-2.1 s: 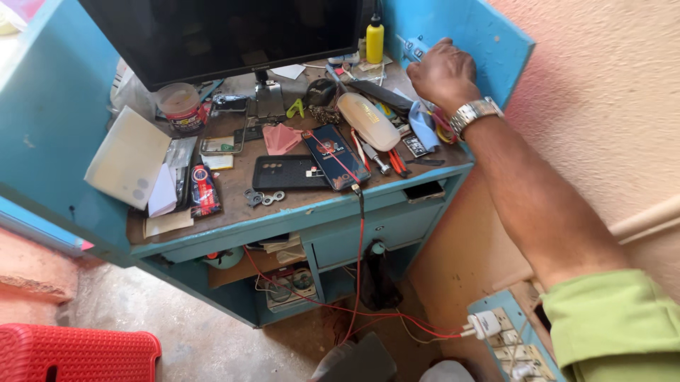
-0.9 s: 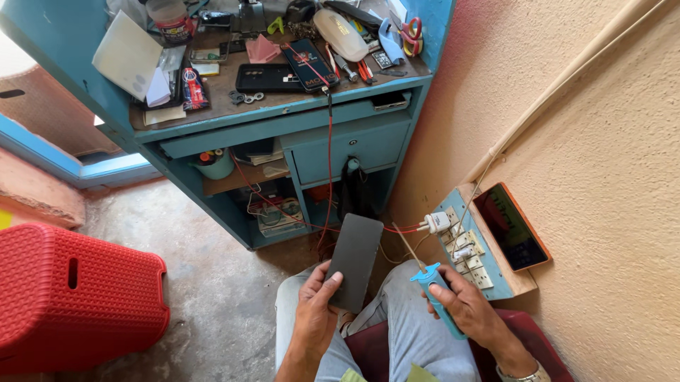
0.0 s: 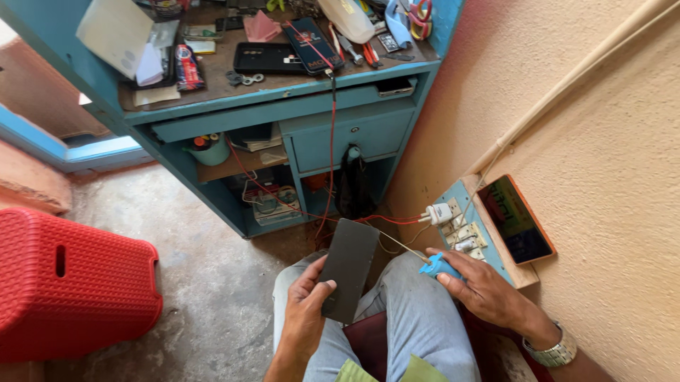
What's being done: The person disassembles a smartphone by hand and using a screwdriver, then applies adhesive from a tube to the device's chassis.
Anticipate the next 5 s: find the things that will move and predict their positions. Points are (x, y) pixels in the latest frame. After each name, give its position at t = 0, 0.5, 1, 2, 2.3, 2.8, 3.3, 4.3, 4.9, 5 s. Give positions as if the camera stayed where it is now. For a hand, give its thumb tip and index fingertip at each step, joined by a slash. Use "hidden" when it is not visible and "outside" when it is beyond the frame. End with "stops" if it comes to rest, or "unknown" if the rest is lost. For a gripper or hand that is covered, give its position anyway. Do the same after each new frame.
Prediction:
blue electric rotary tool with metal shaft: (441, 270) (443, 273) (446, 275) (437, 290) (437, 288) (437, 291) (429, 297) (432, 293) (423, 308) (422, 308)
left hand: (332, 282)/(337, 255) (334, 284)/(338, 257) (332, 284)/(338, 257) (331, 283)/(334, 254) (331, 283)/(333, 253) (332, 282)/(332, 253) (333, 282)/(334, 252) (330, 280)/(331, 251) (327, 273)/(325, 244) (327, 272)/(325, 244)
right hand: (441, 277)/(432, 250) (441, 279)/(439, 275) (438, 283)/(435, 256) (429, 301)/(428, 271) (428, 301)/(428, 272) (428, 302)/(425, 271) (422, 308)/(420, 279) (423, 305)/(422, 272) (415, 320)/(411, 286) (415, 321)/(412, 286)

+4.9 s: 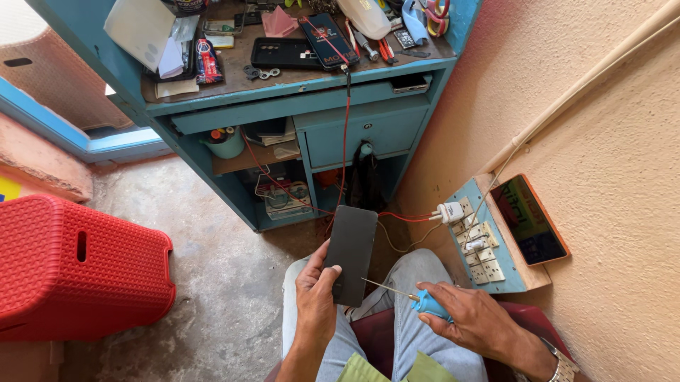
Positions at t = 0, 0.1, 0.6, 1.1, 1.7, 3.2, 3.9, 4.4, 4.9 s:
blue electric rotary tool with metal shaft: (430, 306) (430, 306) (427, 310) (431, 301) (429, 300) (422, 303) (414, 309) (411, 313) (404, 317)
black smartphone back panel: (350, 256) (349, 255) (348, 252) (349, 252) (347, 251) (326, 231) (327, 232) (324, 231) (320, 232)
left hand: (336, 267)/(334, 240) (336, 267)/(334, 240) (336, 265)/(333, 237) (336, 265)/(333, 237) (335, 263)/(332, 236) (322, 249)/(311, 224) (323, 249)/(311, 224) (322, 249)/(308, 224) (320, 250)/(304, 226)
right hand: (422, 318)/(419, 283) (422, 318)/(420, 283) (419, 321)/(418, 287) (421, 315)/(420, 279) (420, 314)/(417, 277) (410, 312)/(418, 280) (406, 320)/(410, 284) (400, 319)/(407, 287) (395, 323)/(403, 292)

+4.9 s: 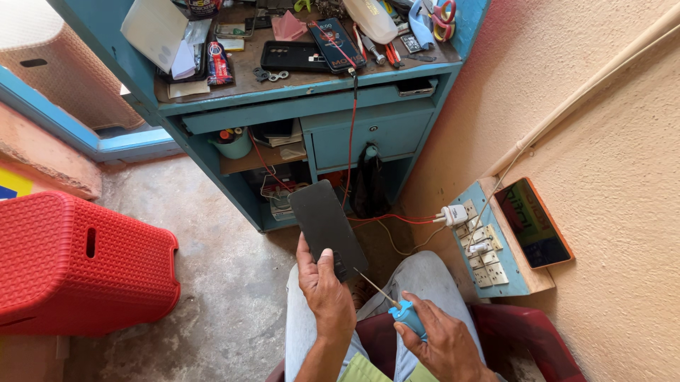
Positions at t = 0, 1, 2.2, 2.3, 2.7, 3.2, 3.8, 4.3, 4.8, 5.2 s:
blue electric rotary tool with metal shaft: (409, 318) (409, 308) (440, 318) (439, 318) (440, 323) (440, 307) (404, 353) (439, 319) (447, 328) (463, 316)
black smartphone back panel: (327, 231) (326, 232) (372, 291) (370, 292) (368, 300) (358, 345) (368, 343) (390, 334) stops
left hand: (327, 249)/(311, 225) (327, 255)/(309, 229) (356, 315)/(356, 309) (355, 317)/(354, 311) (353, 321)/(353, 316) (335, 347)/(345, 343) (344, 361)/(348, 339) (358, 311)/(363, 303) (350, 314)/(346, 318) (334, 313)/(342, 293)
right hand: (400, 324)/(408, 293) (396, 317)/(404, 283) (418, 322)/(432, 327) (417, 322)/(432, 329) (418, 325)/(431, 333) (427, 324)/(418, 307) (408, 367)/(390, 355) (425, 330)/(417, 327) (435, 333)/(431, 339) (452, 321)/(433, 323)

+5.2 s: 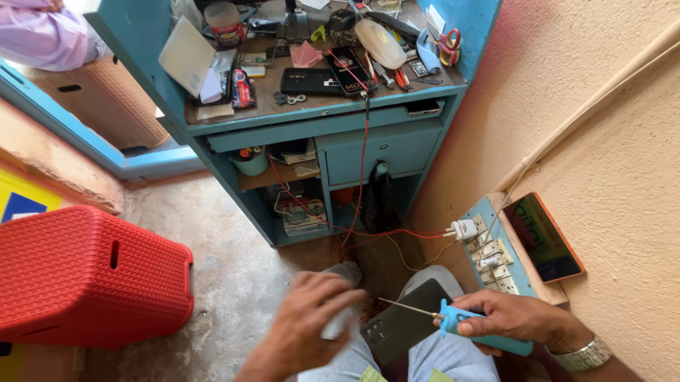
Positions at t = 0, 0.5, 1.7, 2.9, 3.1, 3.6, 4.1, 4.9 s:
blue electric rotary tool with metal shaft: (471, 327) (456, 343) (429, 335) (448, 288) (446, 289) (450, 289) (447, 300) (448, 295)
black smartphone back panel: (405, 322) (405, 322) (387, 267) (351, 296) (350, 296) (349, 299) (349, 298) (345, 289)
left hand: (345, 321)/(353, 301) (379, 333)/(373, 332) (370, 279)/(367, 259) (350, 269)/(354, 261) (349, 270)/(353, 261) (349, 272)/(353, 261) (348, 271)/(351, 259) (352, 264)/(347, 255)
right hand: (460, 330)/(441, 334) (447, 347)/(427, 349) (436, 309)/(401, 307) (442, 300)/(436, 266) (441, 301)/(438, 268) (442, 302)/(436, 266) (440, 316)/(435, 280) (442, 310)/(436, 273)

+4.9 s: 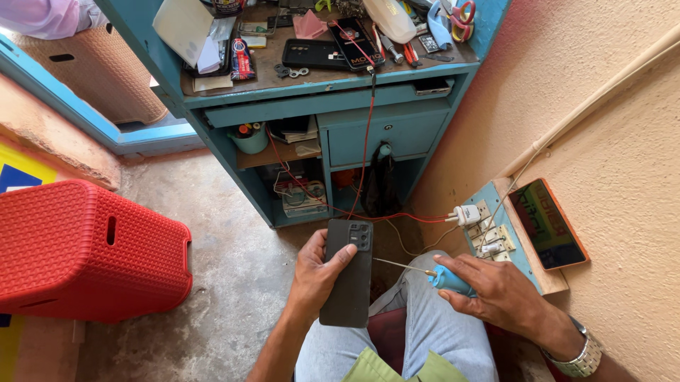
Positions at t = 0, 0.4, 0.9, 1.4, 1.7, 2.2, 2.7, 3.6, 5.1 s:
blue electric rotary tool with metal shaft: (450, 281) (444, 280) (438, 291) (436, 285) (435, 282) (432, 296) (428, 307) (422, 273) (443, 255)
black smartphone back panel: (346, 273) (348, 272) (345, 258) (345, 254) (346, 250) (340, 244) (339, 247) (375, 287) (298, 64)
left hand: (353, 247)/(348, 238) (354, 247)/(351, 239) (350, 232)/(347, 223) (348, 227)/(345, 218) (347, 224)/(343, 214) (338, 217)/(335, 210) (335, 220)/(331, 215) (375, 263)/(378, 259) (286, 46)/(265, 39)
right hand: (443, 296)/(439, 258) (436, 295)/(432, 257) (429, 306)/(420, 264) (428, 300)/(422, 260) (428, 298)/(423, 258) (423, 310)/(415, 268) (419, 320)/(410, 281) (403, 269)/(406, 253) (444, 258)/(428, 244)

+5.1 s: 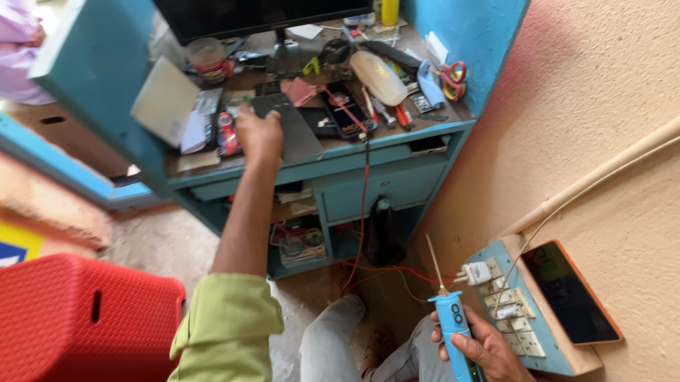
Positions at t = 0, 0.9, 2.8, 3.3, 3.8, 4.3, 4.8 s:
blue electric rotary tool with metal shaft: (454, 331) (458, 325) (429, 58) (434, 68) stops
blue and yellow adhesive tube: (409, 82) (409, 82) (409, 82) (409, 82) (402, 80) (407, 113) (412, 297)
left hand: (274, 114)/(253, 108) (363, 213)/(371, 196) unknown
right hand: (455, 337)/(436, 314) (460, 328)/(434, 306) (426, 74)/(432, 57) (398, 92)/(415, 82) (400, 92)/(419, 82) (429, 117)/(427, 111) (426, 297)/(418, 281)

